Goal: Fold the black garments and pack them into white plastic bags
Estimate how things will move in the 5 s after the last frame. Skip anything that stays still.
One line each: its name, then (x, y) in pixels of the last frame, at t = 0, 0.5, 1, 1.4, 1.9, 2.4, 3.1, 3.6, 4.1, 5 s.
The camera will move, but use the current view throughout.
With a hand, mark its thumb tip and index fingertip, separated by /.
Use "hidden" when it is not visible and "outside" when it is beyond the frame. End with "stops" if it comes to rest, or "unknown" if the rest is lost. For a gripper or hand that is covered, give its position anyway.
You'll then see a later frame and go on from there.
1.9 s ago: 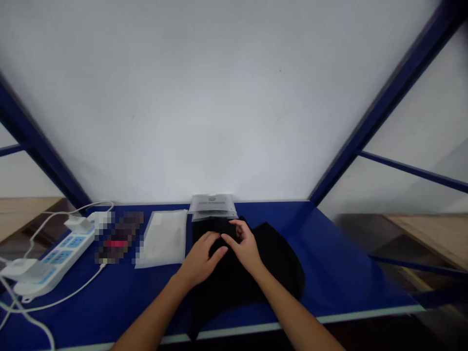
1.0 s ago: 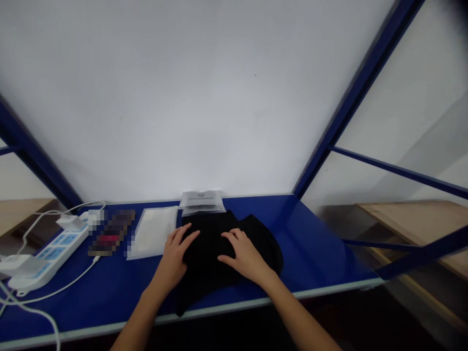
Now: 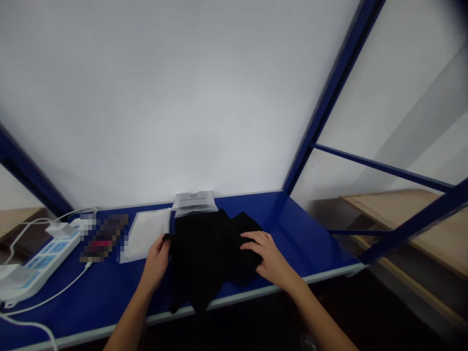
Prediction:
black fabric garment: (212, 257) (219, 246) (217, 250) (215, 247) (215, 242) stops
frosted plastic zip bag: (194, 199) (194, 199) (194, 199) (194, 199) (194, 199) (194, 199) (194, 199) (188, 198) (211, 213) (208, 213)
frosted plastic zip bag: (196, 209) (196, 209) (196, 209) (196, 209) (196, 209) (196, 209) (196, 209) (186, 206) (208, 230) (205, 233)
left hand: (173, 239)/(175, 241) (180, 226)/(176, 216) (201, 272)/(209, 254) (198, 230)/(202, 223) (194, 232)/(199, 220) (214, 247)/(208, 229) (229, 269)/(229, 244) (220, 249)/(212, 229) (184, 214)/(184, 207) (192, 210)/(193, 209)
right hand: (254, 258)/(241, 249) (258, 220)/(258, 209) (217, 227)/(215, 226) (216, 214)/(215, 210) (218, 234)/(212, 222) (233, 232)/(234, 219) (215, 213)/(211, 207) (201, 202)/(193, 196) (222, 224)/(212, 216) (222, 218)/(210, 213)

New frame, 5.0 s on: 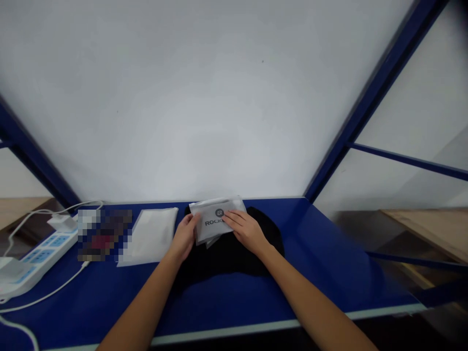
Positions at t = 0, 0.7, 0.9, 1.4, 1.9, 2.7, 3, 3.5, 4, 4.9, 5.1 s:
frosted plastic zip bag: (218, 217) (213, 193) (212, 200) (214, 226) (221, 234) (216, 228) (220, 243) (233, 259) (230, 264) (228, 251) (224, 248)
black fabric garment: hidden hidden hidden hidden hidden hidden hidden hidden (231, 256) (227, 251) (223, 250)
frosted plastic zip bag: (213, 240) (207, 203) (209, 210) (218, 204) stops
left hand: (199, 212)/(200, 210) (192, 214)/(187, 206) (193, 214)/(188, 208) (195, 214)/(189, 211) (201, 215)/(206, 216) (191, 233)/(199, 229) (190, 252)/(198, 248) (213, 287)/(223, 280) (219, 236)/(217, 226) (213, 220)/(213, 226) (208, 218)/(209, 225)
right hand: (234, 224)/(219, 217) (224, 204)/(216, 196) (218, 208)/(214, 201) (223, 243)/(214, 233) (211, 215)/(208, 208) (244, 213)/(240, 214) (252, 228)/(246, 228) (251, 258)/(247, 255) (255, 251)/(255, 256) (250, 242)/(247, 243) (245, 242)/(245, 240)

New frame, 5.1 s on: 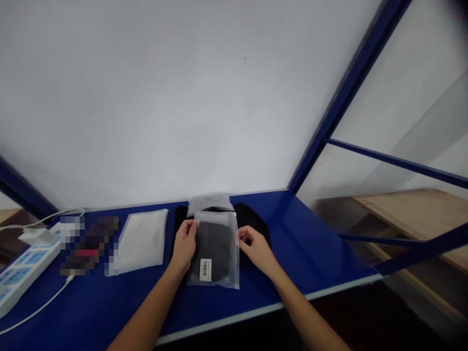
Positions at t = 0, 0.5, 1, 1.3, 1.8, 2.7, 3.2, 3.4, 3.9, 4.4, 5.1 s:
frosted plastic zip bag: (215, 249) (211, 250) (139, 239) stops
black fabric garment: (214, 250) (213, 251) (220, 228) (215, 232) (213, 233) (210, 240) (217, 238) (218, 242) (226, 261) (226, 263) (231, 262)
left hand: (198, 220)/(200, 226) (192, 221)/(196, 226) (124, 215)/(125, 214) (159, 224)/(156, 212) (166, 229)/(161, 215) (199, 230)/(203, 217) (181, 219)/(183, 215) (196, 232)/(199, 221) (216, 284)/(216, 271) (206, 236)/(204, 221) (210, 259)/(210, 256)
right hand: (235, 240)/(235, 237) (217, 246)/(214, 234) (220, 220)/(224, 212) (217, 224)/(218, 216) (218, 226)/(221, 215) (215, 231)/(217, 228) (245, 227)/(249, 227) (240, 235)/(243, 222) (259, 263)/(255, 255) (272, 246)/(270, 230) (277, 236)/(278, 235)

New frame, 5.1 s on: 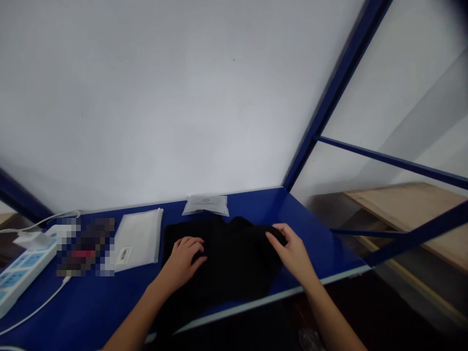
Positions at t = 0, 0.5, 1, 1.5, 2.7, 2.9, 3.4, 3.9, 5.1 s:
black fabric garment: (224, 259) (218, 264) (215, 265) (216, 266) (211, 275) (213, 269) (219, 261) (214, 261) (214, 261)
frosted plastic zip bag: (206, 205) (206, 205) (206, 205) (206, 205) (206, 205) (206, 205) (206, 205) (206, 205) (213, 233)
left hand: (204, 257)/(204, 254) (189, 249)/(189, 238) (175, 279)/(179, 279) (171, 229)/(173, 231) (192, 269)/(193, 270) (189, 236)/(190, 227) (194, 222)/(200, 213) (204, 245)/(197, 227) (184, 223)/(191, 214)
right hand: (268, 232)/(269, 231) (258, 234)/(257, 226) (265, 251)/(265, 252) (253, 223)/(261, 232) (211, 221)/(211, 213) (229, 220)/(230, 213) (245, 218)/(241, 211) (203, 238)/(202, 220) (223, 245)/(217, 238)

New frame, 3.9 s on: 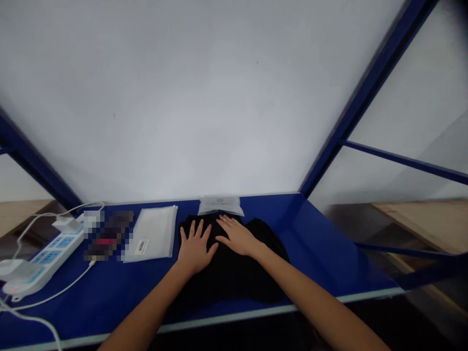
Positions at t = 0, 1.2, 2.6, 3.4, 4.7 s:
frosted plastic zip bag: (221, 205) (228, 233) (230, 233) (220, 210) (220, 228)
left hand: (216, 243)/(210, 226) (198, 220)/(204, 213) (208, 216)/(206, 213) (211, 220)/(216, 221) (211, 233)/(214, 235)
right hand: (216, 237)/(216, 219) (237, 246)/(230, 238) (219, 232)/(221, 218) (219, 220)/(218, 217) (236, 212)/(232, 213)

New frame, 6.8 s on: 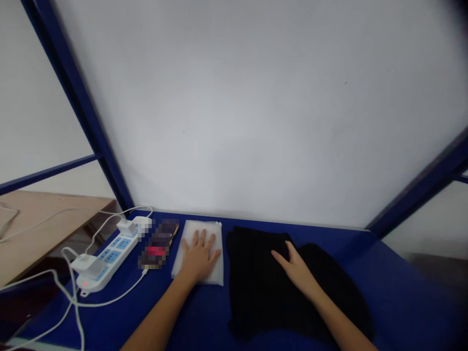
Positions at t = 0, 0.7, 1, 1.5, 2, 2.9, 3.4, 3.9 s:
frosted plastic zip bag: (200, 252) (206, 244) (206, 244) (204, 244) (207, 240) (211, 236) stops
black fabric garment: (271, 260) (269, 259) (269, 259) (271, 265) (271, 265) (279, 269) (269, 272) (273, 272)
stack of white plastic bags: hidden hidden hidden (205, 248) (208, 243) (212, 239) stops
left hand: (217, 250)/(215, 235) (212, 243)/(206, 230) (203, 233)/(196, 221) (205, 272)/(202, 241) (203, 266)/(202, 248) (287, 274)/(279, 250) (245, 261)/(237, 249) (243, 267)/(232, 246)
right hand: (272, 250)/(274, 241) (276, 249)/(274, 243) (273, 245)/(272, 231) (217, 222)/(217, 218) (217, 265)/(216, 246) (287, 259)/(277, 253) (300, 264)/(290, 257) (306, 265)/(303, 262)

